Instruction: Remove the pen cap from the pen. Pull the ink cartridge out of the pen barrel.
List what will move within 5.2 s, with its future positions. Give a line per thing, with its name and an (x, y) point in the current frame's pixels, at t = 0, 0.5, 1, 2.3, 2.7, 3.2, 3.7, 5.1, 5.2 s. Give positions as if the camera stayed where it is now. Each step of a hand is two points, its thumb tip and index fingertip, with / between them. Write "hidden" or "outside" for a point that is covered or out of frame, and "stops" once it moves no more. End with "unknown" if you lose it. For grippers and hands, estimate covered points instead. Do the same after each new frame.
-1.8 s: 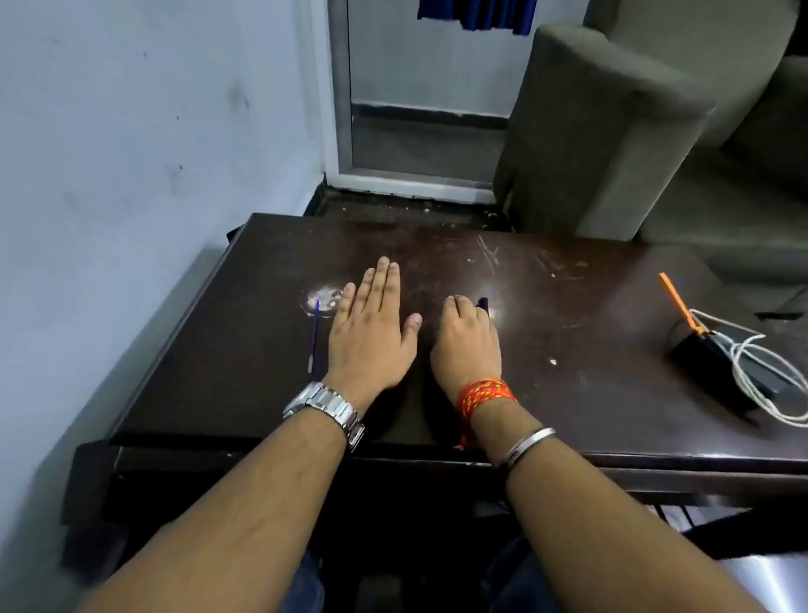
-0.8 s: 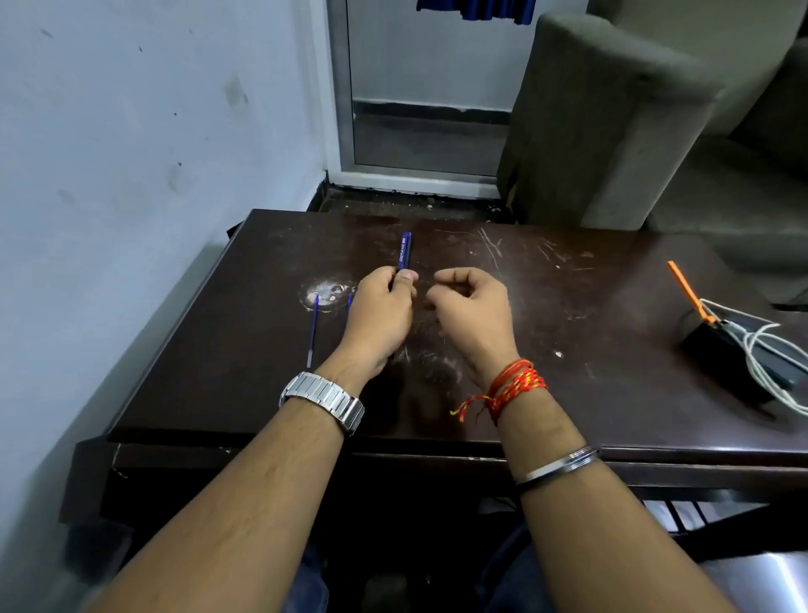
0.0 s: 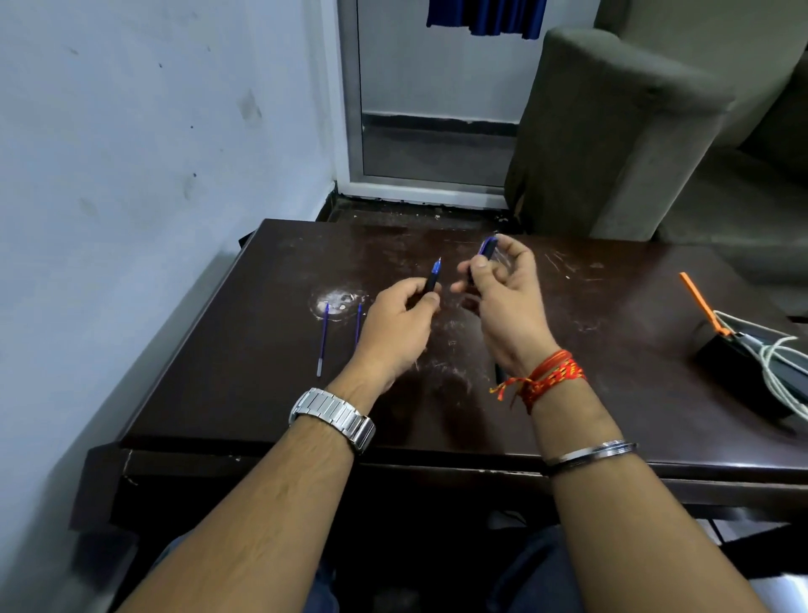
black pen barrel: (420, 301) (411, 297) (414, 306) (450, 290) (437, 293) (435, 290) (436, 291) (416, 292) (413, 290)
black pen cap with blue clip: (484, 253) (464, 306) (444, 363) stops
black pen grip with blue tip: (434, 274) (423, 264) (432, 272) (455, 262) (448, 247) (446, 251) (445, 251) (464, 287) (454, 328)
left hand: (432, 290)/(446, 285) (422, 281)/(430, 299) (432, 293)/(439, 308) (444, 278)/(463, 313) (428, 277)/(450, 297) (430, 276)/(449, 309) (427, 279)/(445, 308) (416, 276)/(434, 311) (413, 277)/(431, 310)
right hand: (479, 261)/(487, 245) (445, 300)/(456, 320) (448, 261)/(443, 287) (466, 238)/(444, 260) (433, 248)/(441, 249) (454, 255)/(457, 231) (435, 260)/(465, 238) (455, 299)/(469, 287) (449, 339)/(456, 332)

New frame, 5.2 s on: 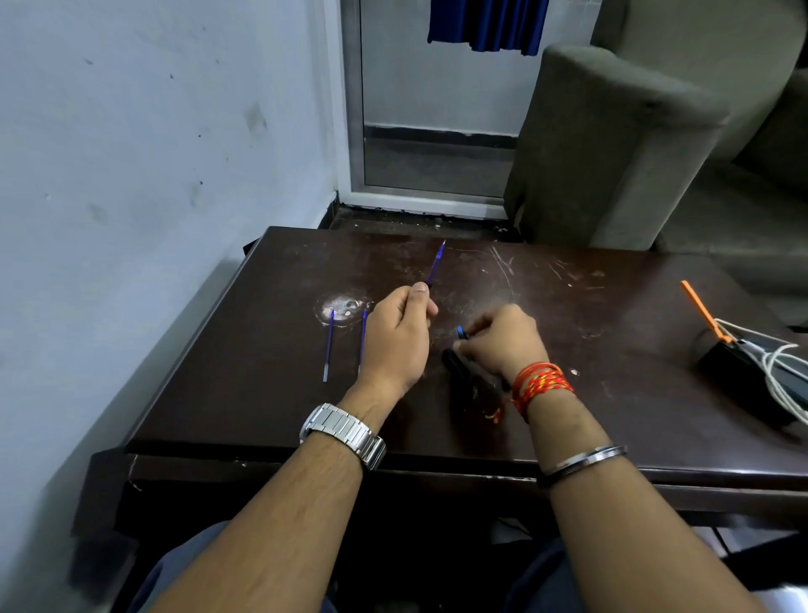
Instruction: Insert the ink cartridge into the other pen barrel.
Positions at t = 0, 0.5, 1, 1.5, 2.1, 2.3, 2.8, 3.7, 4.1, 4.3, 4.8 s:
black pen barrel: (422, 296) (420, 298) (430, 306) (415, 306) (422, 310) (425, 311) (430, 315) (390, 328) (373, 334) (390, 330) (400, 312)
black pen grip with blue tip: (461, 334) (447, 357) (452, 362) stops
blue ink cartridge: (434, 269) (429, 270) (449, 270) (482, 311) (483, 357) (486, 360) (487, 351) stops
blue ink cartridge: (362, 343) (362, 343) (362, 343) (362, 343) (362, 343) (362, 343) (362, 343) (372, 321) (381, 327) (409, 319) (463, 260)
black pen cap with blue clip: hidden (499, 310) (499, 310) (499, 310) (499, 310) (500, 313) (503, 320) (519, 324) stops
left hand: (421, 282)/(439, 315) (416, 285)/(431, 317) (430, 297)/(444, 318) (409, 304)/(414, 327) (415, 305)/(421, 331) (418, 309)/(423, 334) (439, 315)/(437, 318) (365, 330)/(356, 334) (369, 351)/(359, 349) (392, 337)/(386, 353) (417, 316)/(433, 306)
right hand: (455, 345)/(462, 338) (450, 339)/(467, 348) (433, 277)/(432, 279) (481, 290)/(484, 292) (467, 330)/(480, 334) (463, 332)/(479, 337) (503, 337)/(505, 331) (407, 343)/(404, 341) (399, 343)/(400, 345) (396, 320)/(400, 341) (460, 260)/(457, 256)

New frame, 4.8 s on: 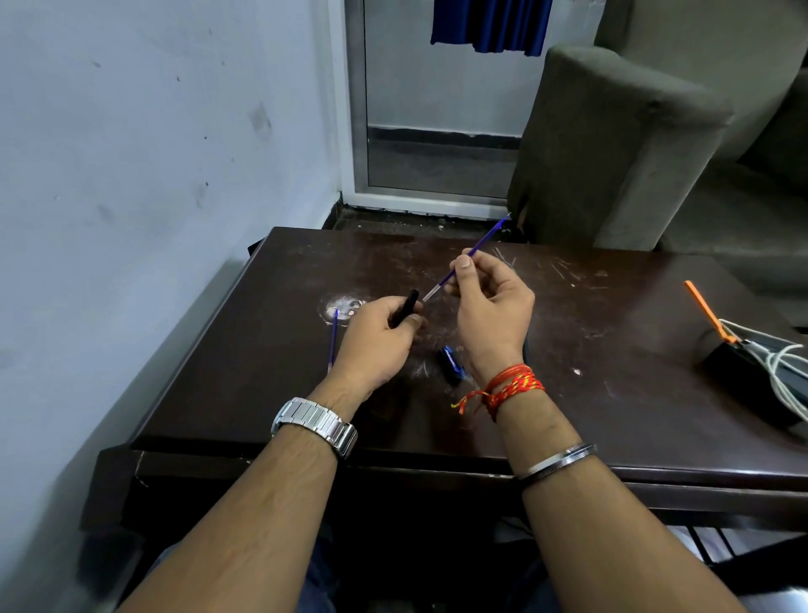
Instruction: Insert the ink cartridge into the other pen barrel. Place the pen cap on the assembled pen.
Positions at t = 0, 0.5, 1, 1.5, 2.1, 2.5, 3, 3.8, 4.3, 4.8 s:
black pen barrel: (403, 311) (410, 315) (408, 312) (404, 305) (409, 308) (419, 320) (426, 327) (423, 327) (418, 320) (421, 320)
black pen grip with blue tip: (456, 361) (456, 361) (456, 361) (456, 361) (443, 356) (469, 276) (461, 253) (454, 260) (432, 281) (434, 278)
blue ink cartridge: (465, 258) (454, 254) (419, 277) (407, 275) (414, 277) (426, 291) (440, 294) (435, 297) hidden hidden
left hand: (420, 315)/(436, 306) (419, 327)/(434, 321) (425, 315)/(442, 306) (415, 308)/(421, 295) (422, 312)/(424, 296) (429, 332)/(437, 318) (431, 340)/(443, 328) (430, 340)/(440, 322) (428, 329)/(443, 306) (433, 330)/(446, 310)
right hand: (463, 259)/(459, 256) (453, 257)/(452, 249) (426, 268)/(423, 274) (483, 325)/(474, 331) (445, 356)/(455, 351) (466, 282)/(462, 274) (464, 254)/(470, 236) (456, 260)/(455, 246) (434, 280)/(432, 268) (426, 279)/(437, 264)

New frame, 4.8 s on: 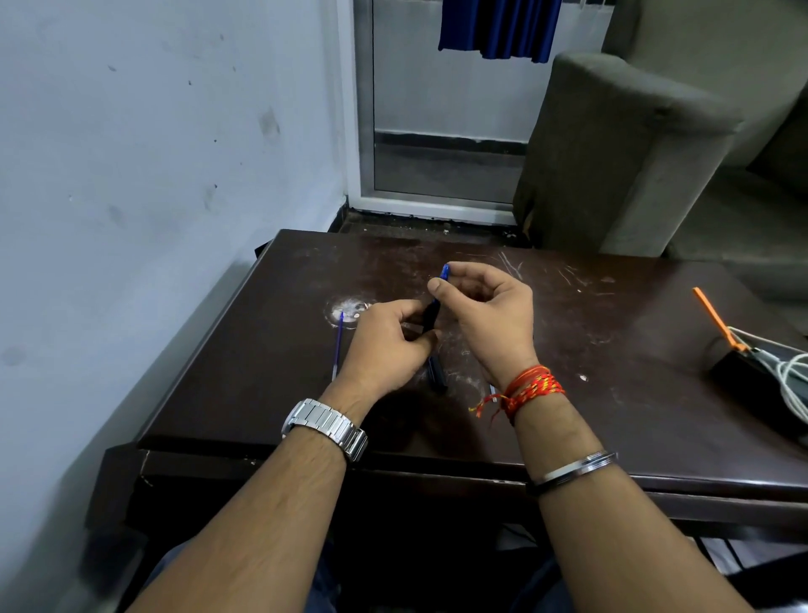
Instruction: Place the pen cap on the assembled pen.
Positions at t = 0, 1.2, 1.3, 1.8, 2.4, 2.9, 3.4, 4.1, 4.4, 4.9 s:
black pen cap with blue clip: (437, 374) (437, 374) (437, 374) (437, 374) (437, 374) (437, 374) (437, 374) (437, 374) (448, 336) (467, 270)
black pen grip with blue tip: (441, 282) (443, 285) (438, 280) (441, 284) (440, 283) (443, 284) (448, 280) (441, 287) (421, 294) (439, 311)
left hand: (439, 334)/(452, 314) (466, 338)/(443, 322) (462, 334)/(441, 322) (462, 338)/(442, 325) (461, 338)/(443, 325) (464, 340)/(442, 329) (454, 318)/(444, 304) (438, 327)/(443, 325) (425, 330)/(426, 323) (442, 349)/(443, 342)
right hand: (432, 283)/(443, 267) (431, 277)/(444, 272) (437, 273)/(439, 265) (423, 287)/(440, 269) (424, 284)/(436, 282) (433, 279)/(431, 278) (442, 275)/(438, 271) (431, 285)/(435, 283) (426, 364)/(444, 360) (470, 266)/(472, 248)

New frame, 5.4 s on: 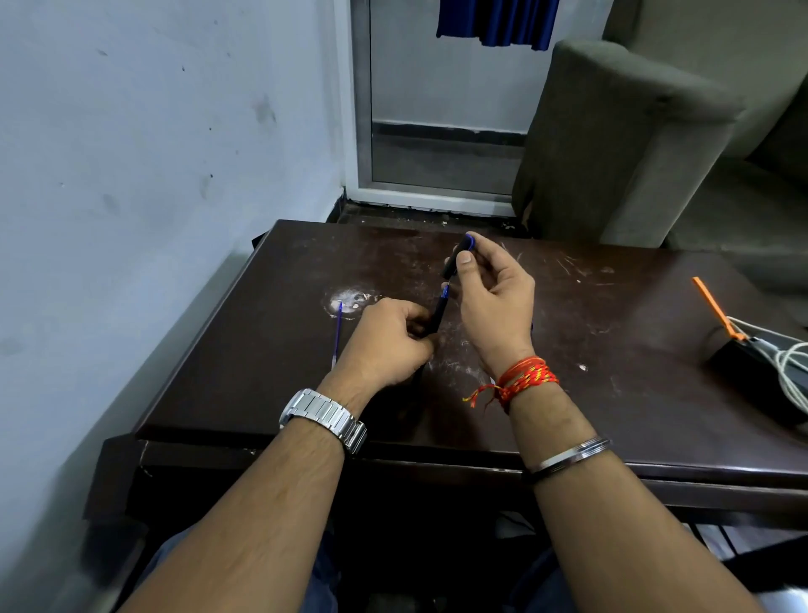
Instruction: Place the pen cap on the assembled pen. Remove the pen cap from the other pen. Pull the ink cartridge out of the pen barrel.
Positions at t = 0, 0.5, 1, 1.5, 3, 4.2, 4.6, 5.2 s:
black pen barrel: (431, 326) (430, 323) (423, 305) (429, 308) (378, 329) hidden hidden hidden
black pen cap with blue clip: (458, 257) (457, 264) (433, 272) (441, 277) (379, 311) hidden (382, 309) hidden
black pen barrel: (531, 347) (531, 347) (531, 347) (531, 347) hidden (411, 296) (416, 302) (440, 309)
black pen cap with blue clip: (529, 319) (529, 319) (529, 319) (529, 319) (526, 313) (408, 262) (348, 242) (420, 313)
black pen grip with blue tip: hidden hidden hidden hidden hidden hidden (405, 282) (447, 255)
left hand: (443, 340)/(444, 331) (437, 340)/(447, 327) (411, 322)/(415, 283) (424, 323)/(418, 269) (394, 332)/(374, 333) (409, 274)/(431, 277) (358, 252)/(372, 244) (444, 303)/(452, 306)
right hand: (465, 256)/(465, 234) (461, 263)/(460, 245) (411, 307)/(431, 249) (419, 307)/(433, 254) (520, 330)/(526, 326) (414, 285)/(395, 278) (408, 290)/(397, 296) (437, 265)/(439, 263)

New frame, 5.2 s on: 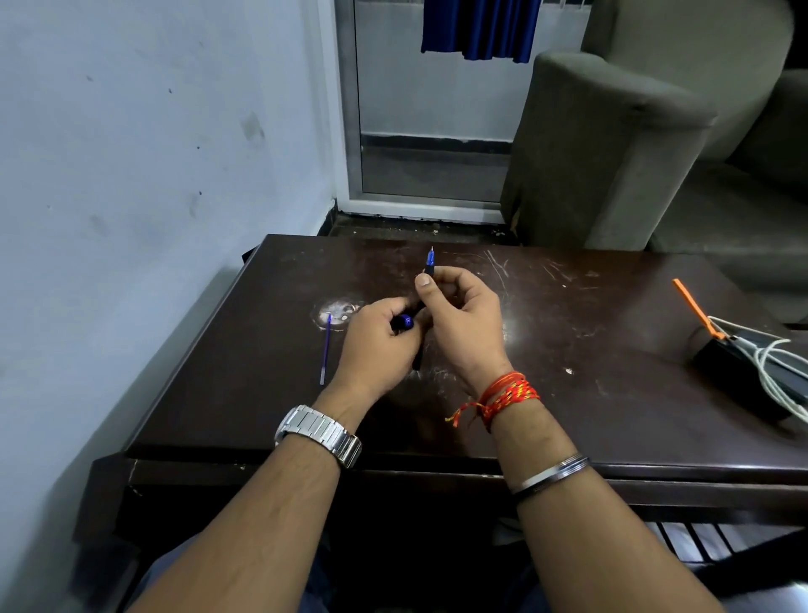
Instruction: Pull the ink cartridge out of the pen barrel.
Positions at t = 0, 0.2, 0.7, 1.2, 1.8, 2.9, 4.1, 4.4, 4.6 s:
black pen barrel: (420, 319) (425, 312) (431, 317) (415, 318) (422, 315) (420, 317) (383, 294) (384, 298) (388, 302)
black pen cap with blue clip: (401, 324) (407, 329) (418, 338) (391, 328) (399, 332) (400, 332) (369, 313) (369, 317) (374, 320)
black pen grip with blue tip: (429, 265) (438, 272) (442, 273) (425, 261) (433, 267) (435, 267) (473, 262) (439, 328) (439, 356)
left hand: (428, 312)/(436, 315) (429, 318)/(428, 320) (438, 328)/(438, 351) (421, 306)/(432, 327) (428, 313)/(438, 333) (424, 316)/(435, 332) (387, 287)/(397, 312) (389, 294)/(394, 327) (394, 299)/(399, 331)
right hand: (420, 275)/(422, 273) (429, 265)/(426, 273) (442, 266)/(426, 283) (412, 275)/(429, 264) (434, 273)/(438, 248) (429, 278)/(440, 256) (465, 273)/(468, 264) (442, 338)/(443, 342) (436, 364)/(450, 361)

